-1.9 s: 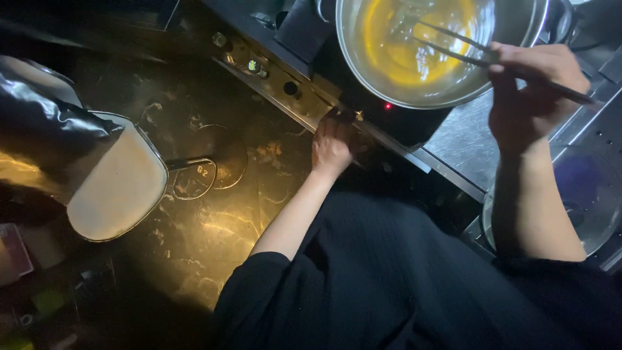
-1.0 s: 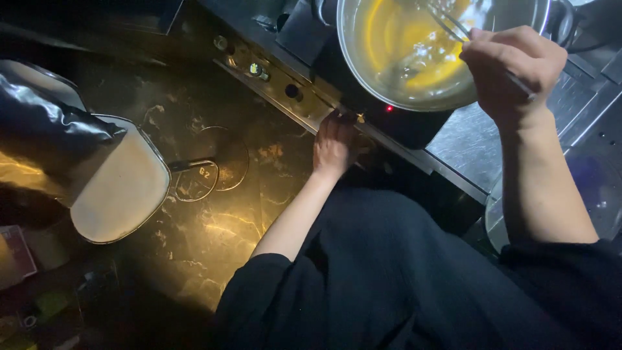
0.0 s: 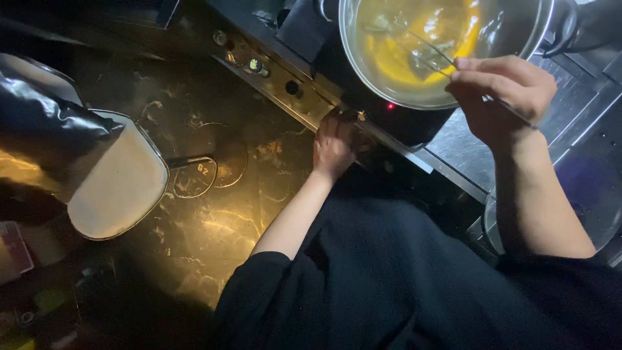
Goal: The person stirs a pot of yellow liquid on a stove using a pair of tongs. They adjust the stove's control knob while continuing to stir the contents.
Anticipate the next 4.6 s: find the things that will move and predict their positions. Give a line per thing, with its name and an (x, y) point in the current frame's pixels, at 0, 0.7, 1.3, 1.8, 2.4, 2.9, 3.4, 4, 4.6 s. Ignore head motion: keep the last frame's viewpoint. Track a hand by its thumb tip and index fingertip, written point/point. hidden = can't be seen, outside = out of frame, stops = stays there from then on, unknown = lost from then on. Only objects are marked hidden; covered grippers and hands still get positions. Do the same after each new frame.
long metal tongs: (471, 83) (523, 29) (518, 36) (534, 36) (547, 46) (486, 74) (498, 27) (532, 87) (471, 41)
right hand: (451, 82)/(457, 80) (569, 2)/(564, 14) (551, 16)/(556, 22) (541, 23)/(547, 17) (553, 38)/(556, 34) (469, 76)/(474, 64) (497, 41)/(490, 17) (526, 80)/(524, 73) (472, 51)/(473, 32)

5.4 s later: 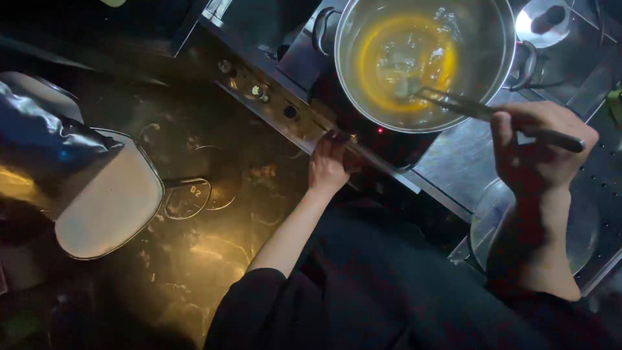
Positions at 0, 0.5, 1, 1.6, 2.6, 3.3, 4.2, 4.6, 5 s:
long metal tongs: (498, 117) (470, 89) (488, 118) (501, 88) (489, 81) (455, 91) (461, 101) (492, 73) (508, 105)
right hand: (499, 106)/(496, 107) (457, 88)/(466, 81) (486, 107)/(484, 106) (504, 86)/(503, 78) (485, 86)/(491, 73) (448, 89)/(453, 83) (461, 101)/(464, 96) (488, 73)/(488, 71) (514, 93)/(509, 97)

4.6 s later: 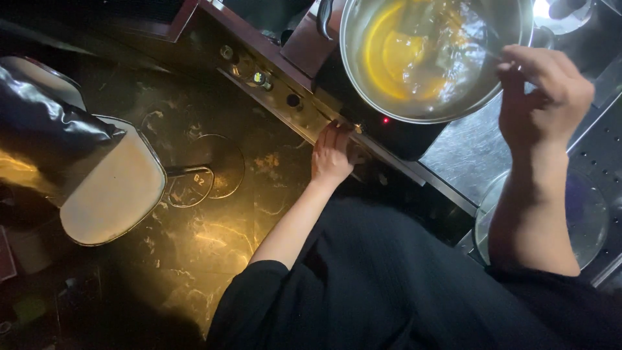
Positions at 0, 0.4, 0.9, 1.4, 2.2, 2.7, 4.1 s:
long metal tongs: (507, 60) (523, 94) (479, 65) (527, 80) (470, 67) (525, 83) (540, 82)
right hand: (502, 60)/(502, 58) (530, 82)/(525, 86) (477, 66)/(479, 65) (534, 71)/(529, 73) (473, 70)/(474, 66) (533, 77)/(527, 80) (546, 72)/(539, 74)

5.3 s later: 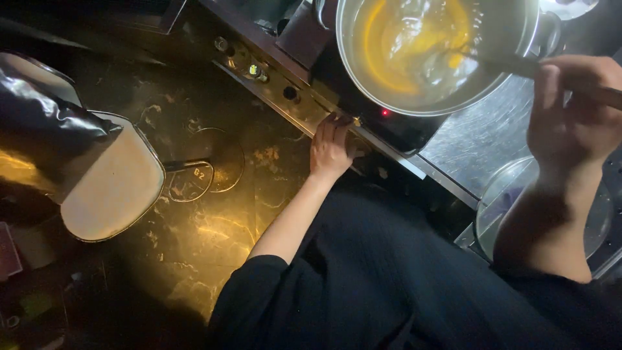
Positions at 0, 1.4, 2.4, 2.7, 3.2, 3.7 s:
long metal tongs: (544, 73) (545, 89) (543, 64) (531, 88) (507, 48) (532, 90)
right hand: (552, 63)/(547, 67) (551, 81)/(552, 79) (547, 57)/(548, 58) (560, 80)/(557, 78) (513, 41)/(509, 46) (554, 81)/(549, 81)

